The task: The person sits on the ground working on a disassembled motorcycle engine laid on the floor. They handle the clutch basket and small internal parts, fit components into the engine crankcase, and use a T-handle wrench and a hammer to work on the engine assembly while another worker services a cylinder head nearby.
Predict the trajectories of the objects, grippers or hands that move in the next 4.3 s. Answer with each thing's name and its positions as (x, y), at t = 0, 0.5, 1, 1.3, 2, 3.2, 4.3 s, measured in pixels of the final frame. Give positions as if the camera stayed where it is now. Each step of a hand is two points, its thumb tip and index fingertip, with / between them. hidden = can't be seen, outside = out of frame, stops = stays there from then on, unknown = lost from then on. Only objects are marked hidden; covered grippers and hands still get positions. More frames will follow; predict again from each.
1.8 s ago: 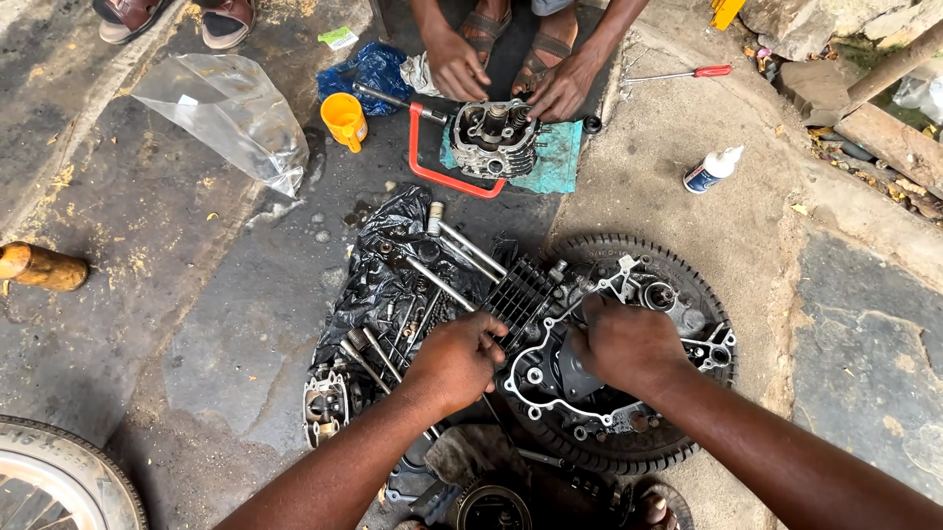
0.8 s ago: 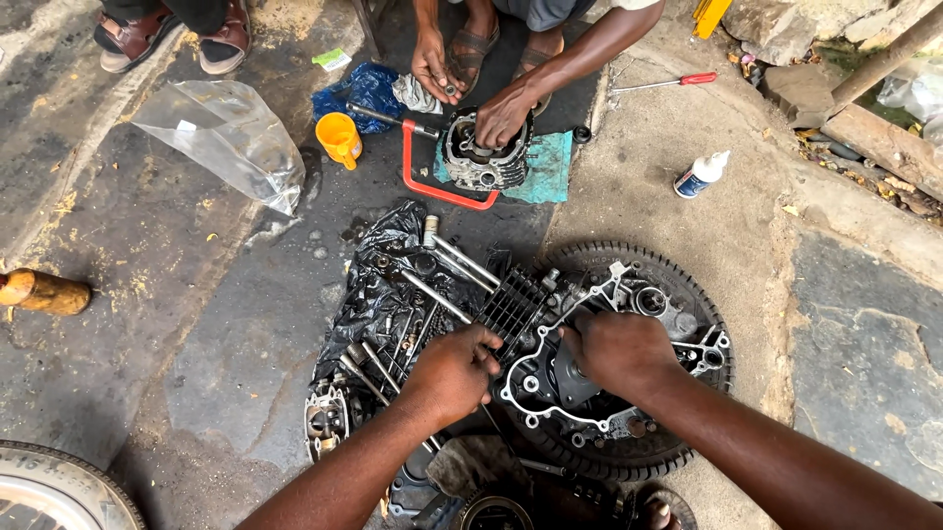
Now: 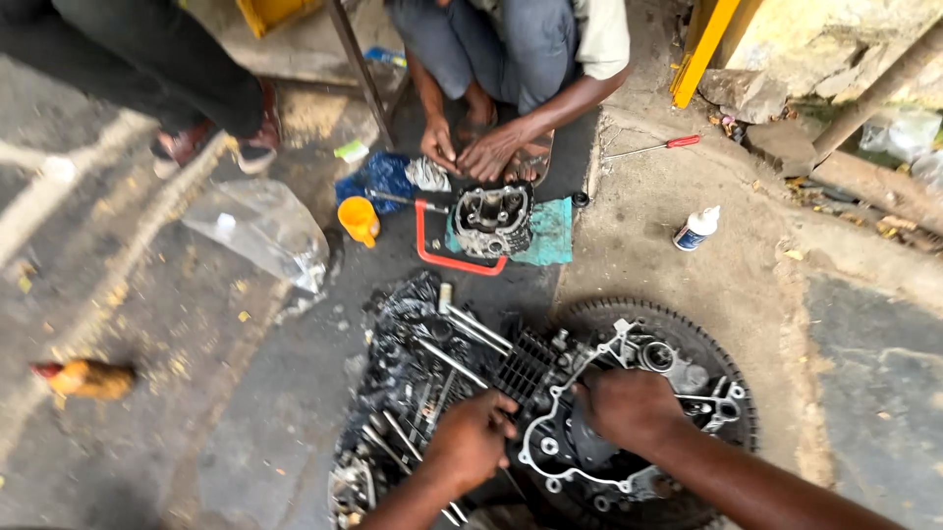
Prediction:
left hand: (496, 430)/(512, 415) (486, 426)/(504, 411) (492, 430)/(503, 415) (488, 431)/(500, 415) (488, 432)/(501, 417) (534, 442)/(504, 351) (536, 432)/(519, 387)
right hand: (581, 396)/(601, 387) (588, 393)/(597, 384) (592, 397)/(604, 395) (594, 397)/(606, 395) (588, 398)/(607, 396) (545, 447)/(530, 426) (638, 478)/(618, 460)

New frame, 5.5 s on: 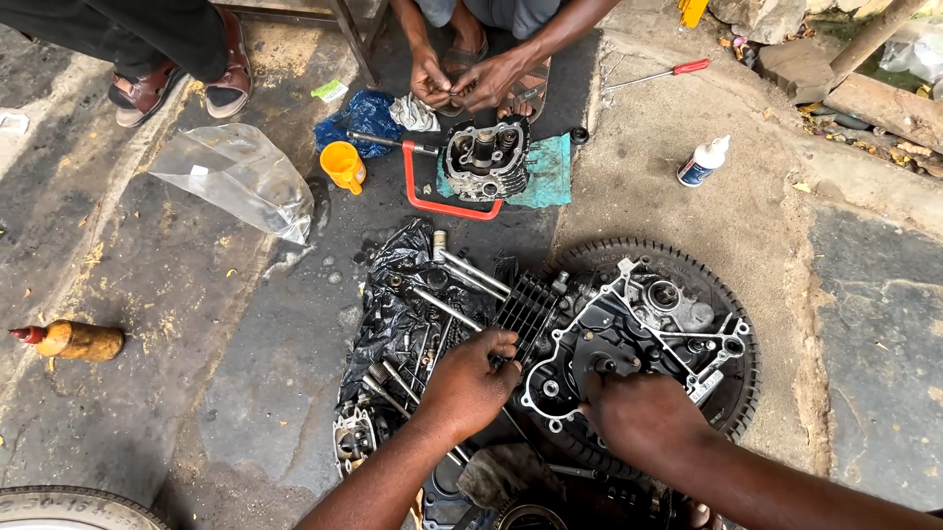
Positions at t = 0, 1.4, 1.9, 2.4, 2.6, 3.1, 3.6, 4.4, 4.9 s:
left hand: (516, 369)/(510, 338) (514, 372)/(509, 341) (513, 373)/(510, 342) (510, 373)/(509, 342) (512, 373)/(510, 342) (512, 372)/(510, 342) (491, 355)/(494, 326) (392, 288)/(394, 275) (397, 290)/(396, 278)
right hand: (606, 414)/(607, 396) (617, 411)/(594, 376) (616, 410)/(602, 387) (616, 411)/(597, 383) (617, 412)/(599, 384) (612, 405)/(602, 394) (620, 407)/(592, 379) (607, 409)/(592, 382) (597, 409)/(597, 390)

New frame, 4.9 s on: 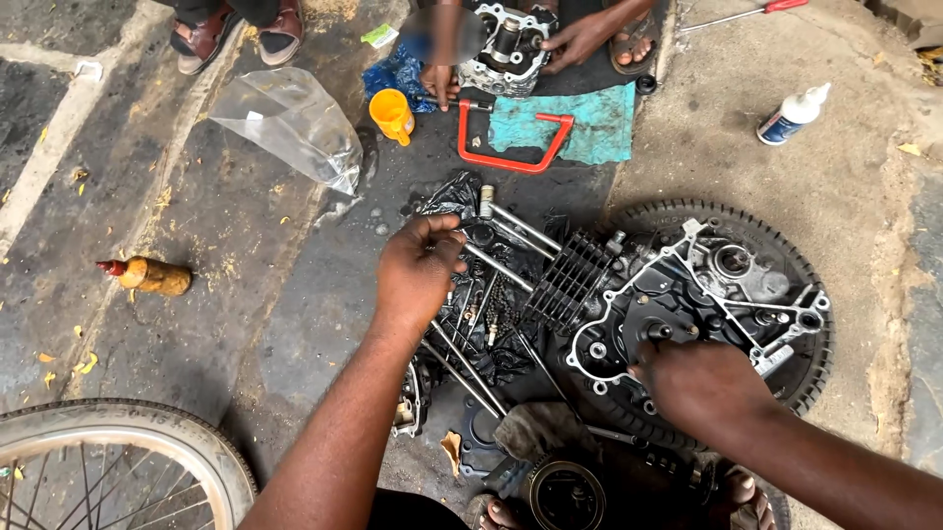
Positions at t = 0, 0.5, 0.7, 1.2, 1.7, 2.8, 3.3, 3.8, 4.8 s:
left hand: (456, 235)/(455, 223) (461, 240)/(462, 227) (463, 241)/(462, 228) (465, 244)/(466, 225) (465, 249)/(467, 235) (475, 251)/(475, 243) (476, 250)/(474, 236) (453, 244)/(453, 231) (446, 243)/(449, 230)
right hand: (657, 374)/(657, 355) (662, 373)/(649, 347) (663, 376)/(653, 349) (671, 369)/(654, 343) (652, 373)/(645, 354) (655, 376)/(637, 344) (616, 408)/(604, 386) (485, 427)/(487, 408) (475, 429)/(488, 435)

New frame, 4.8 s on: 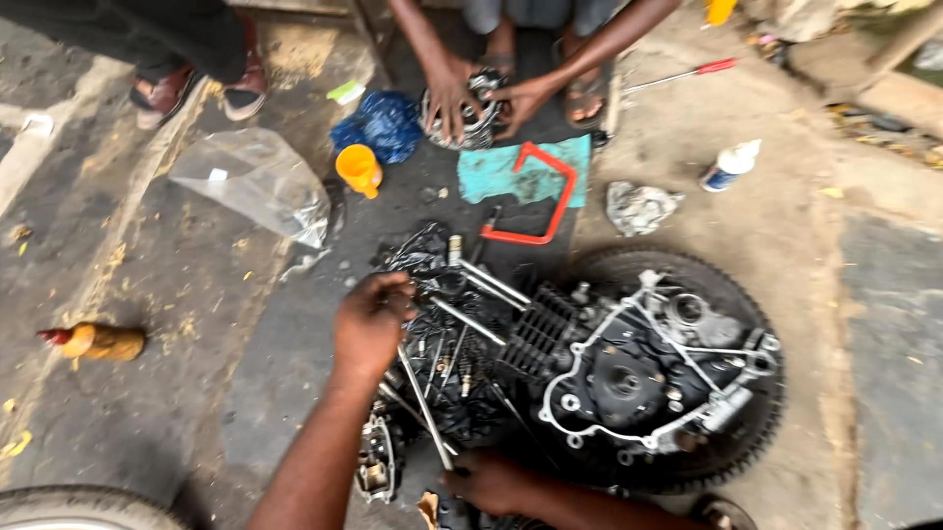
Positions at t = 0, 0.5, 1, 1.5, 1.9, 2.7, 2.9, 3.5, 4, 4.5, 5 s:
teal T-handle wrench: (427, 415) (639, 440) (770, 235) (720, 246) (699, 257) (679, 276) (675, 265) (680, 248) (687, 296) (666, 289) (686, 275)
left hand: (405, 294)/(408, 281) (444, 314)/(448, 283) (631, 395)/(625, 339) (664, 328)/(659, 305) (657, 324)/(651, 307) (640, 321)/(636, 310) (652, 322)/(641, 301) (643, 313)/(641, 296) (656, 323)/(658, 301) (669, 321)/(661, 307) (665, 310)/(655, 301)
right hand: (442, 481)/(456, 487) (618, 407)/(544, 403) (767, 305)/(747, 265) (702, 294)/(684, 260) (683, 296)/(662, 277) (677, 301)/(651, 285) (653, 303)/(644, 284) (697, 320)/(692, 232) (736, 313)/(728, 254) (771, 326)/(706, 289) (742, 258)/(675, 256)

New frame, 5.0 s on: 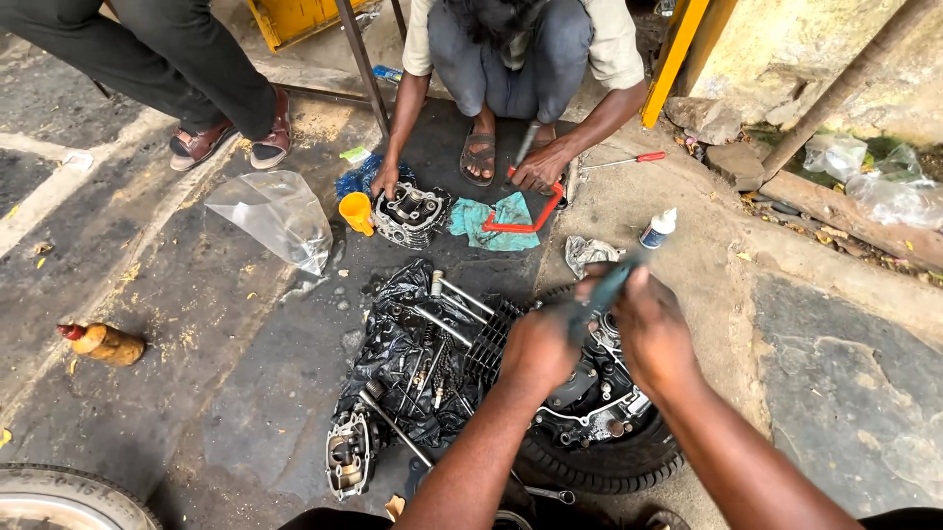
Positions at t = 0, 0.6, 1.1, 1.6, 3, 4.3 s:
teal T-handle wrench: (601, 294) (596, 301) (600, 282) (574, 294) (565, 313) (561, 299)
left hand: (589, 324)/(582, 319) (573, 332)/(574, 308) (585, 329)/(583, 313) (569, 354)/(560, 351) (564, 353)/(555, 335) (554, 367)/(539, 362)
right hand: (629, 272)/(589, 274) (566, 320)/(576, 307) (579, 300)/(578, 259) (561, 314)/(552, 299) (591, 295)/(564, 270) (551, 331)/(565, 299)

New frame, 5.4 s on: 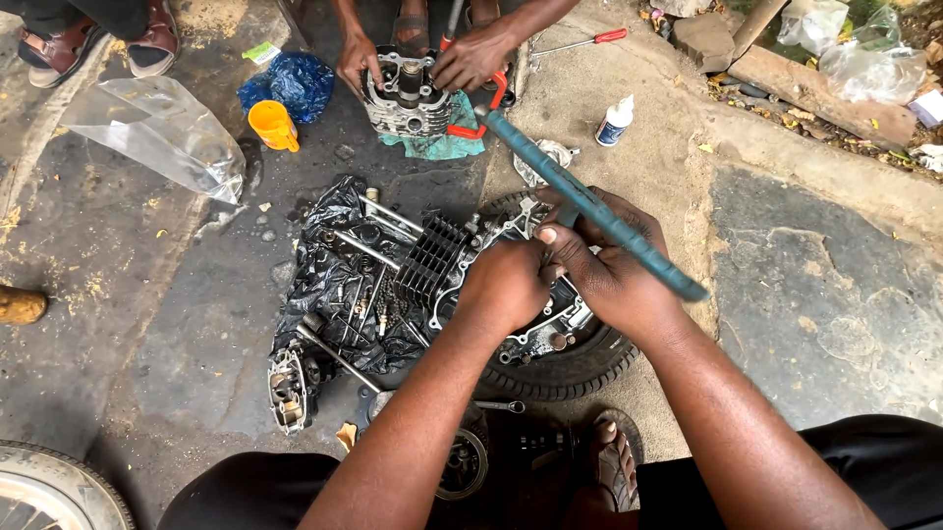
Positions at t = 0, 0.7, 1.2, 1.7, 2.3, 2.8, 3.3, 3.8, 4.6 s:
teal T-handle wrench: (582, 202) (586, 181) (569, 212) (592, 183) (571, 206) (586, 199) (603, 201) (584, 180) (583, 183)
left hand: (562, 272)/(541, 276) (565, 256)/(556, 257) (574, 264)/(553, 262) (560, 260)/(561, 251) (563, 247)/(548, 234) (560, 245)/(552, 235) (566, 253)/(555, 230) (561, 257)/(556, 252) (558, 263)/(553, 251)
right hand: (541, 234)/(543, 201) (575, 227)/(566, 184) (597, 212)/(578, 187) (562, 217)/(569, 175) (558, 222)/(575, 188) (542, 231)/(561, 191) (571, 208)/(593, 160) (561, 219)/(556, 192) (551, 233)/(549, 177)

